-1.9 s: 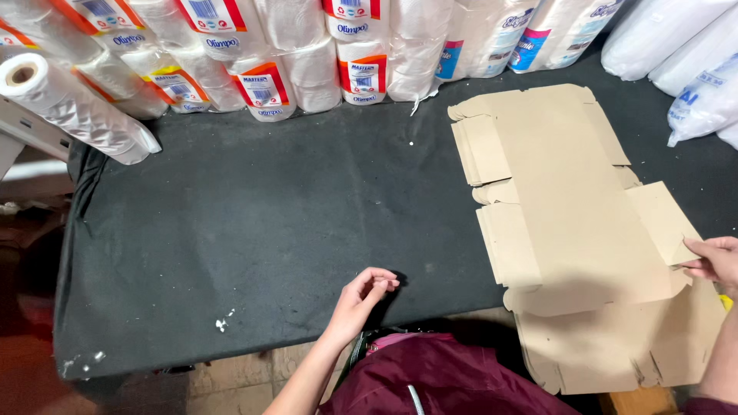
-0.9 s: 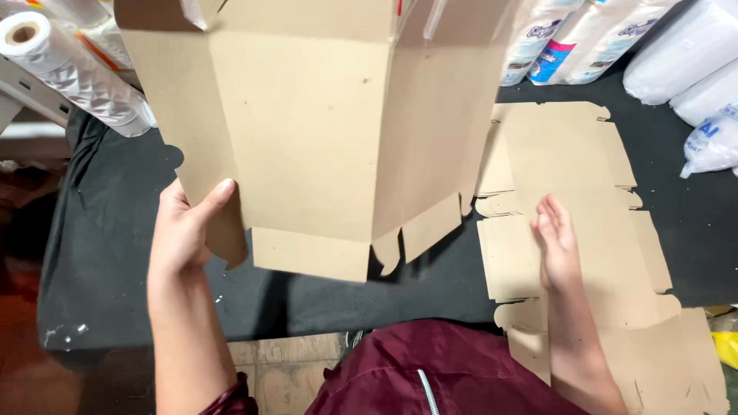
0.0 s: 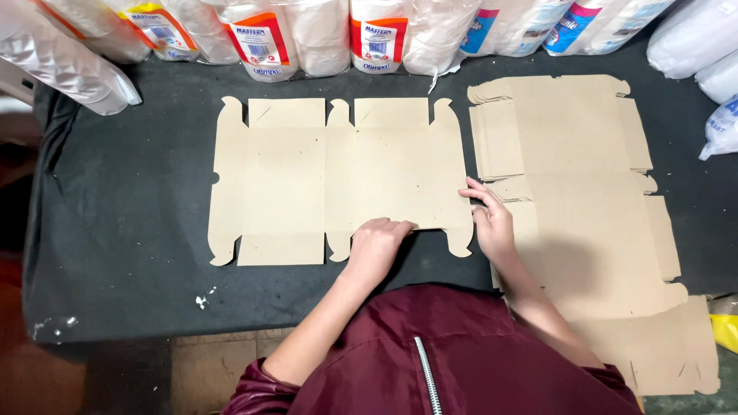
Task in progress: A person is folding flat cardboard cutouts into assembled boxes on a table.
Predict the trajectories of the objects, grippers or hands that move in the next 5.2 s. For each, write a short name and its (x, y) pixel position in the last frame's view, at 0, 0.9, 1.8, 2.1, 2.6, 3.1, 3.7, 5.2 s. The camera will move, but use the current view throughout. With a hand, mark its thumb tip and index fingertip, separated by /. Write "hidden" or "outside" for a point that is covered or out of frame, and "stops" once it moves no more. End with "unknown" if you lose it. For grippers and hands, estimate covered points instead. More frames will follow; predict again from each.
brown cardboard box cutout: (340, 179) (333, 180) (332, 178) (343, 173) (345, 170) (348, 170) (379, 169) (385, 166)
left hand: (405, 233)/(411, 230) (411, 220)/(410, 219) (332, 244)/(338, 231) (360, 226)/(361, 223) (372, 223)/(364, 219) (385, 261)/(367, 211) (332, 246)/(341, 245) (314, 241)/(314, 241)
right hand: (479, 210)/(466, 192) (432, 225)/(432, 221) (399, 221)/(402, 220) (398, 220)/(401, 219) (396, 217)/(398, 216) (400, 217)/(404, 215) (352, 262)/(351, 226) (349, 234)/(347, 238)

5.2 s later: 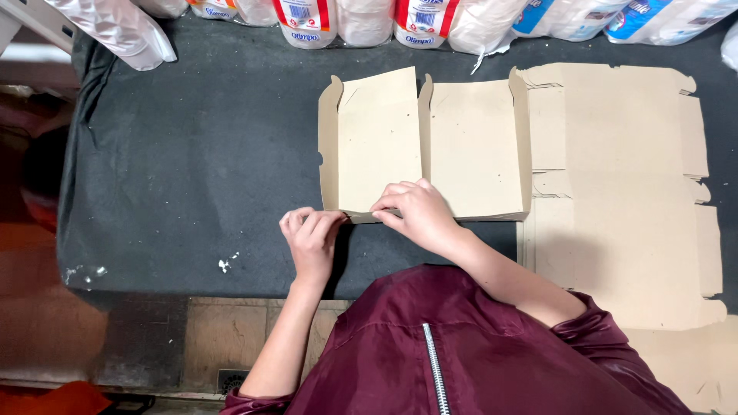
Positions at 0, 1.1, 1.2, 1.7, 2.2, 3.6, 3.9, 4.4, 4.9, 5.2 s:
brown cardboard box cutout: (423, 146) (310, 172) (263, 166) (313, 159) (382, 144) (394, 135) (398, 135) (393, 129) (433, 136) (433, 143)
left hand: (342, 216)/(342, 217) (213, 184)/(221, 167) (207, 187)/(220, 173) (305, 258)/(313, 228) (450, 225)/(444, 216) (448, 192)/(440, 196) (449, 195)/(443, 197) (444, 195)/(442, 198) (396, 241)/(406, 198) (398, 253)/(399, 211)
right hand: (378, 213)/(376, 216) (480, 161)/(483, 156) (496, 170)/(490, 176) (466, 174)/(400, 178) (489, 168)/(505, 145) (505, 213)/(498, 214) (485, 206)/(484, 204) (458, 202)/(456, 195) (529, 179)/(532, 176) (441, 226)/(419, 219)

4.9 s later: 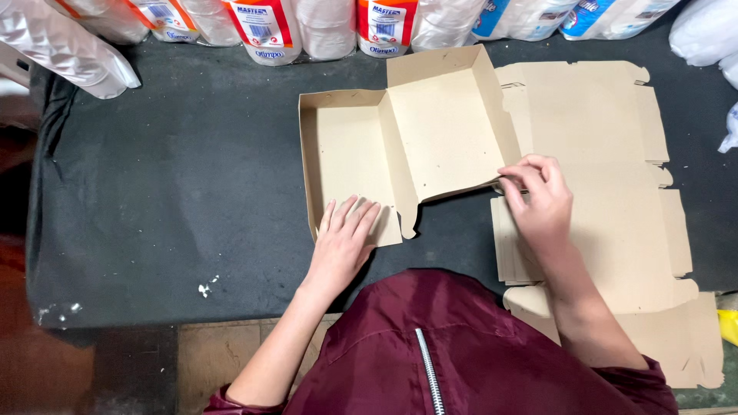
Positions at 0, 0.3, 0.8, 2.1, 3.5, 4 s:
left hand: (374, 249)/(380, 207) (378, 261)/(375, 220) (366, 257)/(370, 212) (383, 199)/(378, 205) (315, 225)/(325, 223) (330, 215)/(325, 220)
right hand: (498, 179)/(499, 176) (416, 231)/(395, 226) (417, 215)/(411, 215) (415, 197)/(413, 194) (387, 200)/(390, 199) (375, 202)/(391, 203)

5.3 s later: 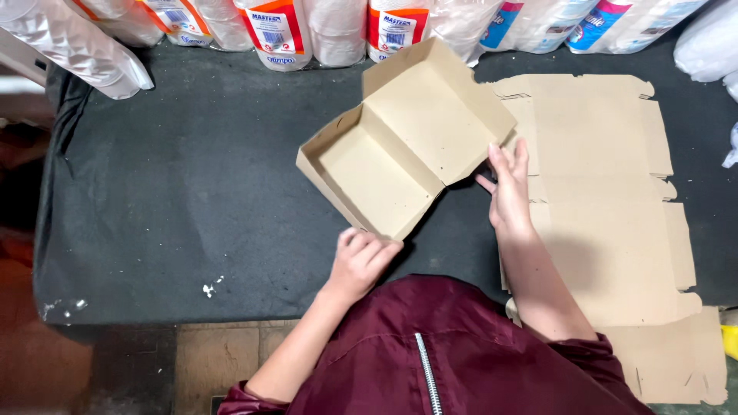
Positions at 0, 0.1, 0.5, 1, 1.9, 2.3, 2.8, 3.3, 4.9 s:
brown cardboard box cutout: (404, 141) (398, 147) (400, 145) (413, 177) (411, 187) (411, 186) (408, 185) (408, 181) (100, 181)
left hand: (391, 245)/(395, 240) (420, 257)/(422, 249) (377, 173)/(362, 148) (331, 187)/(336, 143) (347, 223)/(359, 213) (357, 236)/(371, 230) (359, 243)/(372, 234) (356, 232)/(348, 201) (112, 232)/(73, 256)
right hand: (496, 142)/(530, 145) (482, 131)/(507, 131) (463, 124)/(471, 106) (471, 175)/(479, 131) (476, 191)/(477, 178) (479, 191)/(472, 180) (483, 201)/(466, 190) (471, 213)/(476, 187) (662, 256)/(708, 264)

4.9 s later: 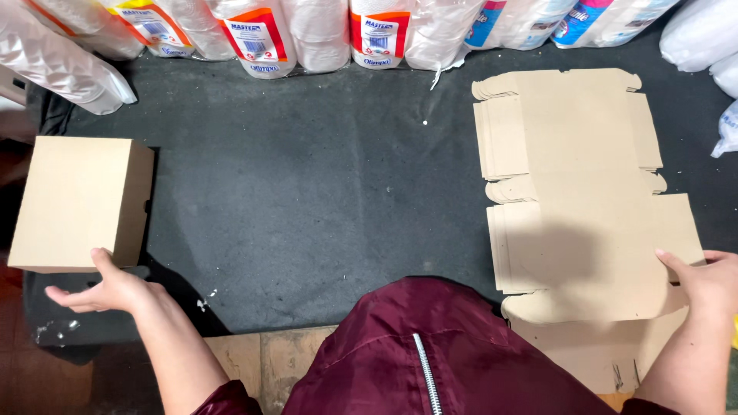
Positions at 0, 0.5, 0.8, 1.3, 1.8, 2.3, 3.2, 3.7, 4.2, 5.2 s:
brown cardboard box cutout: (582, 202) (593, 184) (608, 156) (599, 100) (350, 120) (372, 194) (361, 188) (369, 185) stops
left hand: (99, 255)/(60, 282) (294, 196)/(229, 174) (525, 299)/(550, 219) (443, 163)/(467, 131) (232, 167)/(230, 141) (282, 201)/(250, 168) (455, 211)/(458, 207) (440, 262)/(452, 233) (439, 252)/(451, 228) (433, 224)/(438, 219)

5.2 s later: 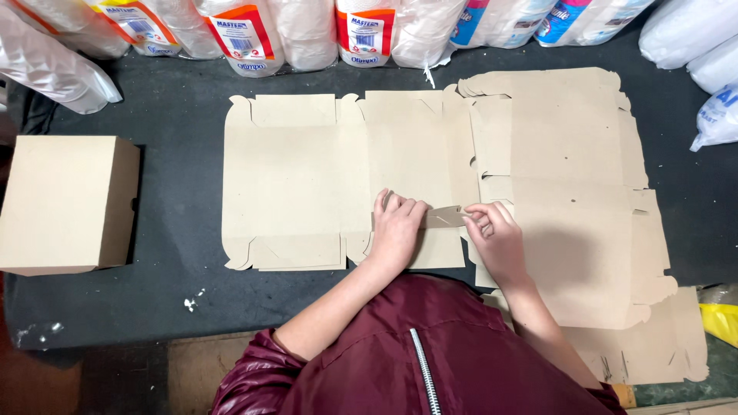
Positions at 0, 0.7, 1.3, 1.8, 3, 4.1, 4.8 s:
brown cardboard box cutout: (355, 176) (351, 176) (351, 174) (353, 172) (400, 158) (394, 154) (394, 150)
left hand: (421, 216)/(426, 211) (391, 221)/(396, 205) (344, 254)/(353, 232) (353, 224)/(357, 222) (369, 212)/(359, 216) (383, 218)/(374, 216) (362, 221)/(363, 202)
right hand: (465, 220)/(463, 211) (453, 222)/(458, 211) (418, 217)/(427, 216) (400, 227)/(402, 218) (414, 221)/(408, 222) (398, 212)/(391, 211) (383, 220)/(382, 214)

